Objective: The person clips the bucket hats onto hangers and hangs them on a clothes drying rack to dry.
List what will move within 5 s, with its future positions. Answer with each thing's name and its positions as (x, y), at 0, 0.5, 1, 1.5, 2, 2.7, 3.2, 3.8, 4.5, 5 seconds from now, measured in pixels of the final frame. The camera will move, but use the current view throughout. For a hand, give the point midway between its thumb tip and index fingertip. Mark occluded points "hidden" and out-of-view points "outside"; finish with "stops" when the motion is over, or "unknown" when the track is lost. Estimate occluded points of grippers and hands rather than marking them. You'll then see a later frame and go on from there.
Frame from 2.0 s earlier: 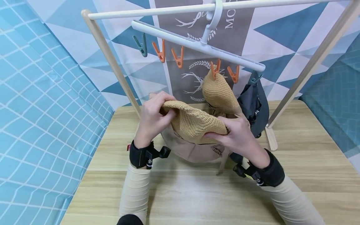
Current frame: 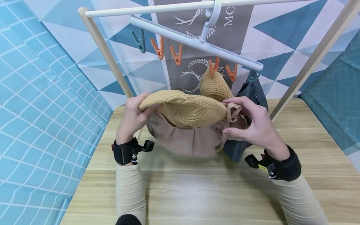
straw bucket hat with pink-beige brim: (188, 122) (191, 124) (193, 122) (193, 121) (194, 122) (195, 124) (196, 125) (187, 123) (159, 109) (147, 103)
left hand: (157, 104) (163, 106) (160, 104) (152, 100) (154, 99) (161, 103) (160, 103) (145, 98) (115, 91) (116, 95)
right hand: (219, 116) (220, 126) (222, 122) (233, 116) (231, 111) (221, 120) (231, 112) (233, 103) (241, 98) (245, 94)

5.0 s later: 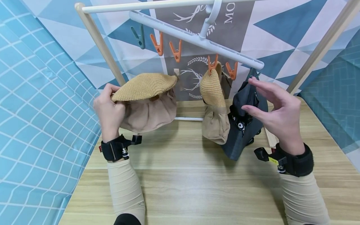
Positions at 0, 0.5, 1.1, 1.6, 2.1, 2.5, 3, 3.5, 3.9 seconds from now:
straw bucket hat with pink-beige brim: (146, 102) (159, 102) (165, 104) stops
pale blue hanger with colored clips: (201, 41) (201, 41) (201, 41) (201, 41) (202, 41) (203, 43) (215, 45) (226, 45) (227, 44)
left hand: (114, 93) (127, 92) (136, 92) (139, 93) (138, 94) (136, 93) (135, 94) (135, 93) (136, 91)
right hand: (246, 92) (254, 86) (277, 62) (262, 53) (257, 61) (265, 57) (287, 50) (305, 49) (304, 59)

